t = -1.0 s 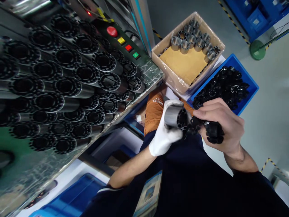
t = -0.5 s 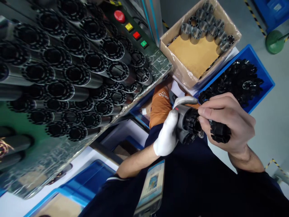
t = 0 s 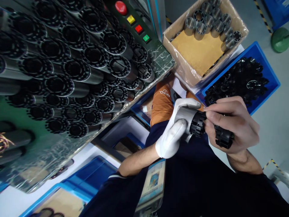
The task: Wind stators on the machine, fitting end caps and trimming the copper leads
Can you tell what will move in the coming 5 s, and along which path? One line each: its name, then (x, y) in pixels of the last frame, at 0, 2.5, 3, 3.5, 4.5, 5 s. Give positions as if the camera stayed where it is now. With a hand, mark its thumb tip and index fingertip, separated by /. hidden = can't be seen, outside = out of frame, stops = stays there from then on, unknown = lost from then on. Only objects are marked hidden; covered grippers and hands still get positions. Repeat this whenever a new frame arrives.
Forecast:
steel stator core: (187, 120) (179, 101) (170, 104) (181, 114) (187, 119) (184, 110)
steel stator core: (186, 136) (191, 116) (184, 118) (187, 133) (187, 138) (184, 127)
bunch of black plastic end caps: (223, 136) (207, 137) (211, 129) (215, 123) (215, 129) (218, 120)
left hand: (181, 119)/(195, 105) (169, 93)/(190, 91) (150, 90)/(179, 96) (199, 127)/(190, 110) (181, 116)/(189, 109) (177, 98)/(196, 112)
right hand: (202, 115)/(202, 121) (193, 126)/(200, 132) (189, 126)/(197, 121) (198, 123)/(202, 115) (195, 120)/(193, 120) (198, 127)/(201, 117)

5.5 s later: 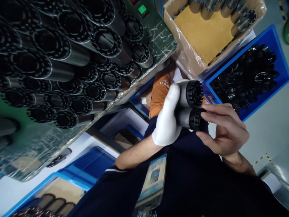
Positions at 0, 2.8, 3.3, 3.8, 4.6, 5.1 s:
steel stator core: hidden hidden hidden hidden (218, 97) (200, 101)
left hand: (175, 77)/(192, 85) (105, 93)/(76, 74) (223, 5)/outside outside (252, 121)/(233, 74) (222, 108)/(213, 85)
right hand: (194, 131)/(202, 117) (220, 90)/(224, 81) (221, 92)/(222, 88) (226, 85)/(227, 82) (221, 131)/(244, 131) (209, 132)/(251, 108)

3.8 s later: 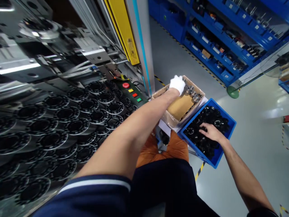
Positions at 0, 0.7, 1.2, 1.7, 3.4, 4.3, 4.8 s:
steel stator core: hidden (176, 149) (170, 152) (168, 161) (159, 168) (158, 150) (160, 149)
steel stator core: hidden hidden (172, 175) (165, 182) hidden (160, 169) (160, 167)
bunch of black plastic end caps: hidden (198, 168) (190, 171) (183, 173) (188, 179) (178, 174) (177, 172)
left hand: (189, 90)/(188, 85) (194, 162)/(184, 134) (181, 156)/(179, 138) (161, 154)/(177, 145) (182, 197)/(166, 156) (143, 136)/(167, 137) (154, 137)/(168, 139)
right hand: (199, 130)/(200, 128) (184, 175)/(197, 171) (176, 177)/(182, 156) (169, 184)/(173, 164) (180, 171)/(176, 168) (165, 182)/(168, 166) (164, 174)/(164, 165)

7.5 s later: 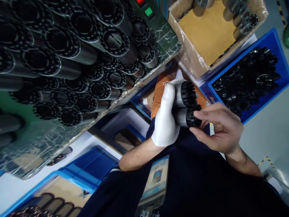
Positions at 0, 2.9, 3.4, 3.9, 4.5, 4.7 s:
steel stator core: hidden hidden hidden hidden (192, 112) (182, 108)
steel stator core: hidden hidden hidden hidden (187, 124) (181, 122)

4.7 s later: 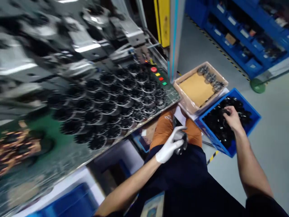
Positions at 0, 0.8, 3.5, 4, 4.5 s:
steel stator core: (181, 136) (188, 131) hidden hidden (172, 131)
steel stator core: (180, 148) (189, 148) hidden hidden (177, 146)
bunch of black plastic end caps: (227, 113) (211, 145) (199, 149) (200, 154) (193, 150)
left hand: (187, 141)/(186, 129) (182, 127)/(190, 125) unknown
right hand: (220, 109)/(223, 109) (198, 151)/(201, 135) (192, 139)/(190, 139) (188, 145)/(194, 128) (180, 146)/(181, 138)

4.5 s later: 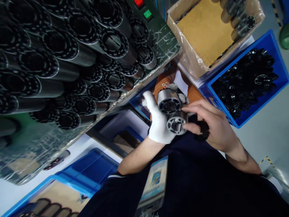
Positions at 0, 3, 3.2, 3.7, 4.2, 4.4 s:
steel stator core: (168, 102) (176, 101) (180, 102) (179, 104) (131, 101) (114, 76)
steel stator core: (177, 123) (182, 121) (183, 122) (180, 124) hidden hidden
bunch of black plastic end caps: (200, 128) (192, 122) (194, 122) (188, 123) hidden hidden
left hand: (152, 82)/(179, 94) (158, 86)/(182, 90) (167, 89)/(185, 90) (172, 92)/(185, 93) (154, 103)/(125, 80) (122, 77)/(97, 52)
right hand: (182, 123)/(182, 112) (187, 134)/(191, 119) (190, 132)/(191, 121) unknown

